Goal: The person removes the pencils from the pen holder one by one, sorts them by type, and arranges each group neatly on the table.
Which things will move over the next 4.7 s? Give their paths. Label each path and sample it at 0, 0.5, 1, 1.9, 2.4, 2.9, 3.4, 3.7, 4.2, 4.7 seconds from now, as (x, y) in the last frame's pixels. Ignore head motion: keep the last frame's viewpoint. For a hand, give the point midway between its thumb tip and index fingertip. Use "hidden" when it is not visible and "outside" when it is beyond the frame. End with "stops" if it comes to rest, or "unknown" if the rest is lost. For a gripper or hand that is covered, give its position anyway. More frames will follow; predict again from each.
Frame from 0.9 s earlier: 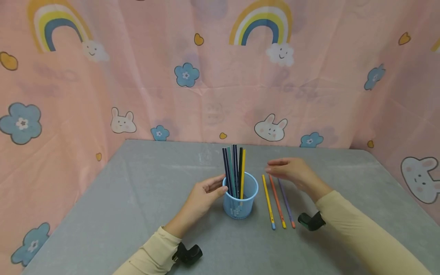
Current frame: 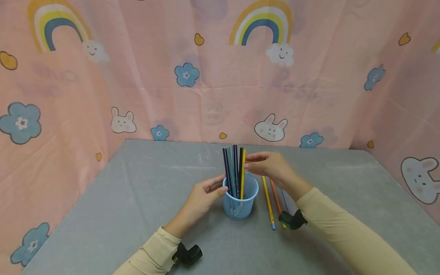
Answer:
yellow pencil with blue eraser: (243, 180) (242, 180) (246, 176) (254, 163) (257, 159) (260, 156) (266, 156) (271, 158) (281, 165) (288, 174)
right hand: (250, 161) (247, 161) (251, 155) (259, 143) (261, 139) (264, 136) (271, 135) (275, 137) (285, 142) (290, 149)

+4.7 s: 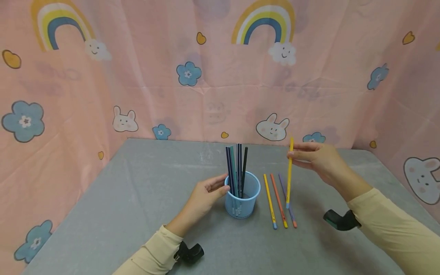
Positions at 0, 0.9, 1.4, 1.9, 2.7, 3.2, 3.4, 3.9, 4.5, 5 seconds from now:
yellow pencil with blue eraser: (290, 173) (299, 184) (299, 189) (298, 194) (297, 198) stops
right hand: (292, 149) (299, 160) (299, 164) (296, 170) (295, 177) (295, 179) (295, 179) (294, 181) (278, 161) (261, 159)

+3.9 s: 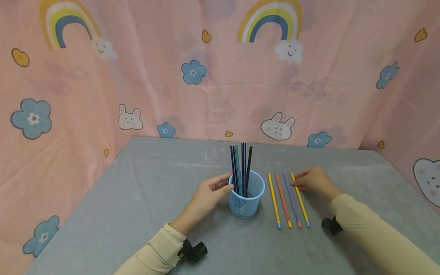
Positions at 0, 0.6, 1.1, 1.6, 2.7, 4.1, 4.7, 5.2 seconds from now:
black pencil with gold end: (247, 176) (247, 176) (247, 176) (247, 176) (248, 177) (262, 161) (277, 153) (288, 158)
right hand: (299, 181) (283, 161) (265, 158) (259, 159) (254, 158) (267, 141) (286, 131) (296, 135)

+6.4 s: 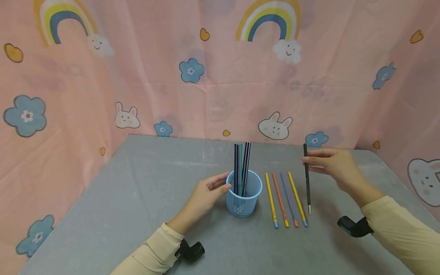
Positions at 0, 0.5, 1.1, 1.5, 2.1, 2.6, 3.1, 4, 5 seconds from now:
black pencil with gold end: (307, 180) (314, 188) (313, 195) (310, 198) (309, 200) (307, 201) (314, 201) stops
right hand: (308, 155) (313, 164) (310, 173) (308, 177) (308, 179) (306, 180) (298, 168) (266, 175) (263, 179)

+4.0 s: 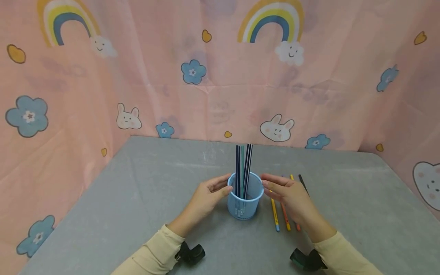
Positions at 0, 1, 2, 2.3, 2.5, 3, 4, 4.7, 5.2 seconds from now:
dark striped pencil with white eraser: (237, 177) (237, 177) (237, 177) (237, 177) (237, 177) (237, 177) (233, 151) (217, 162) (214, 181)

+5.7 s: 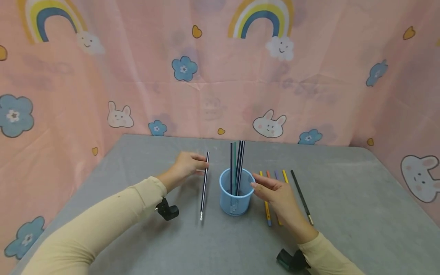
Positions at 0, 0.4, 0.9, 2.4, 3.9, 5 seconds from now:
dark striped pencil with white eraser: (205, 186) (205, 191) (204, 190) (204, 192) (203, 192) (203, 196)
left hand: (215, 163) (214, 167) (214, 168) (214, 171) (215, 167) (238, 156)

